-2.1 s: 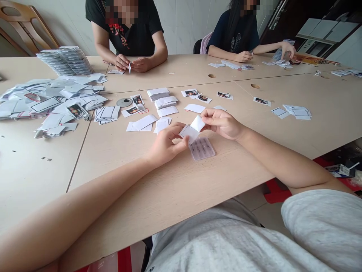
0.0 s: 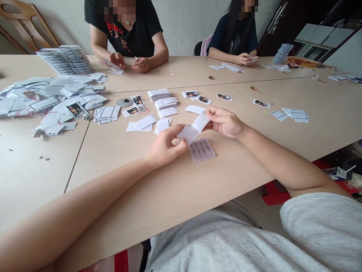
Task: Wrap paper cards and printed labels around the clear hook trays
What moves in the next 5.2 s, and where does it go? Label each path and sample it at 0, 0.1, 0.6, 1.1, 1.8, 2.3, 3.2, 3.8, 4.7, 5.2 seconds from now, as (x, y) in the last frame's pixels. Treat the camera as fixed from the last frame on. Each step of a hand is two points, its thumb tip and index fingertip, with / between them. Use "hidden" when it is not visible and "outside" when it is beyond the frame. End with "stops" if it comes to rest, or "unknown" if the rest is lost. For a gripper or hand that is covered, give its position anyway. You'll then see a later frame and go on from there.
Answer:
black printed sticker label: (201, 122) (201, 122) (203, 121) (204, 121) (204, 122) (205, 121) (204, 113) (199, 110) (204, 114) (205, 114)
white label backing paper: (188, 134) (188, 135) (190, 136) (188, 136) (188, 137) (188, 136) (165, 122) (169, 125) stops
left hand: (186, 142)/(192, 135) (186, 142)/(193, 134) (188, 143)/(195, 134) (187, 141)/(196, 132) (186, 143)/(195, 138) (185, 142)/(195, 137) (182, 129)/(181, 122) (193, 154)/(198, 146) stops
right hand: (207, 114)/(209, 119) (207, 113)/(208, 119) (208, 111)/(207, 117) (208, 112)/(207, 117) (208, 113)/(202, 119) (208, 113)/(200, 117) (206, 107)/(204, 116) (204, 111)/(202, 112) (205, 122)/(202, 114) (205, 112)/(205, 114)

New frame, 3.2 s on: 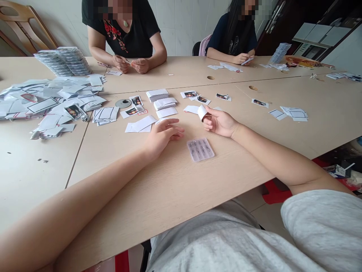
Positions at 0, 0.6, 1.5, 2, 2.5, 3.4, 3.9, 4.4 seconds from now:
clear plastic hook tray: (201, 150) (201, 150) (201, 150) (201, 150) (201, 150) (199, 149) (192, 140) (193, 141)
black printed sticker label: (203, 113) (198, 110) (203, 114) (204, 114) (202, 112) (203, 117) (203, 118) (193, 131)
left hand: (181, 129)/(180, 122) (193, 154)/(197, 146) (192, 154)/(197, 146) (191, 153)/(197, 146) (191, 153)/(195, 144) (198, 160)/(194, 139) (195, 149)/(187, 134) (187, 133)/(183, 139)
right hand: (204, 107)/(203, 116) (203, 111)/(201, 112) (204, 122)/(201, 114) (204, 113)/(204, 114) (201, 118)/(203, 112) (202, 120)/(202, 114) (199, 123)/(201, 114) (191, 138)/(193, 126)

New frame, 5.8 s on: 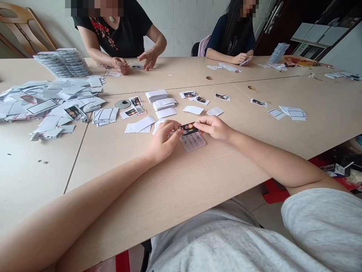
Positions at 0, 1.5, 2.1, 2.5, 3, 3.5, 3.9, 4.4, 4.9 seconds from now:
clear plastic hook tray: (192, 141) (190, 136) (188, 134) (188, 133) (188, 134) (188, 135) stops
left hand: (182, 130)/(180, 135) (185, 145)/(181, 138) (181, 130)/(177, 136) (182, 129)/(177, 135) (181, 128)/(178, 132) (180, 128)/(176, 135) stops

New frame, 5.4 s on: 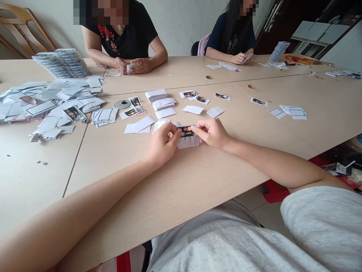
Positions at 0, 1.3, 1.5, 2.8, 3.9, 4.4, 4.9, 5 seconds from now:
clear plastic hook tray: (188, 138) (188, 138) (188, 138) (188, 138) (188, 138) (189, 146) (192, 140) (191, 140)
black printed sticker label: (187, 131) (187, 132) (187, 131) (187, 131) (187, 130) (190, 139) (193, 132) (192, 132)
left hand: (180, 131)/(174, 138) (180, 131)/(175, 138) (180, 131)/(175, 138) (179, 131)/(174, 138) (182, 125)/(177, 137) (186, 129)/(178, 143) (190, 135)/(185, 138) (190, 136)/(184, 139)
right hand: (192, 128)/(202, 138) (192, 128)/(202, 138) (192, 129)/(202, 138) (192, 127)/(205, 139) (193, 127)/(207, 132) (188, 130)/(195, 144) (190, 124)/(193, 138) (187, 133)/(193, 140)

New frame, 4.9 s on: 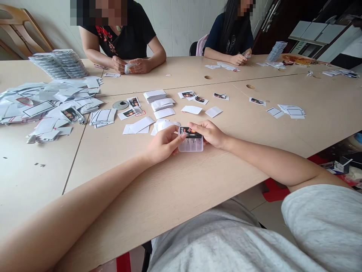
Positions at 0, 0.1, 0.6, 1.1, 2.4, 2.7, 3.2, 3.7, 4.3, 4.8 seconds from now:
clear plastic hook tray: (191, 141) (190, 141) (190, 141) (187, 139) (187, 137) (187, 137) (186, 134) (187, 129) (184, 126) (182, 124)
black printed sticker label: (191, 132) (190, 132) (191, 133) (188, 131) (185, 129) (185, 129) (185, 127) (186, 121) (183, 119) (179, 116)
left hand: (188, 135)/(183, 139) (188, 136)/(183, 139) (186, 134)/(179, 141) (182, 130)/(177, 138) (179, 125)/(180, 136) (179, 124)/(179, 136) (180, 125)/(179, 134) (181, 128)/(178, 135) (177, 127)/(176, 133) (174, 126)/(172, 132)
right hand: (189, 125)/(192, 139) (186, 134)/(192, 140) (185, 139)/(188, 140) (191, 122)/(195, 143) (190, 122)/(188, 139) (192, 118)/(186, 137) (188, 125)/(186, 134) (191, 119)/(182, 123) (191, 122)/(189, 131) (192, 120)/(192, 133)

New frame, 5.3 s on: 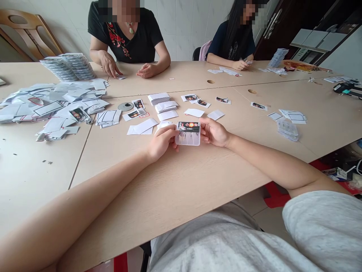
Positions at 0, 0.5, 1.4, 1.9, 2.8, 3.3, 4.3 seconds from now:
clear plastic hook tray: (188, 134) (189, 136) (188, 134) (196, 98) (280, 122) (253, 128) (201, 147)
black printed sticker label: (189, 127) (190, 129) (187, 127) (194, 93) hidden hidden hidden
stack of clear hook trays: (288, 130) (288, 130) (288, 130) (288, 130) (285, 132) (257, 134) (202, 157)
left hand: (179, 132)/(175, 139) (180, 134)/(176, 140) (177, 123)/(181, 136) (178, 127)/(179, 129) (187, 153)/(193, 147) (187, 153)/(193, 147) (178, 150)/(186, 146)

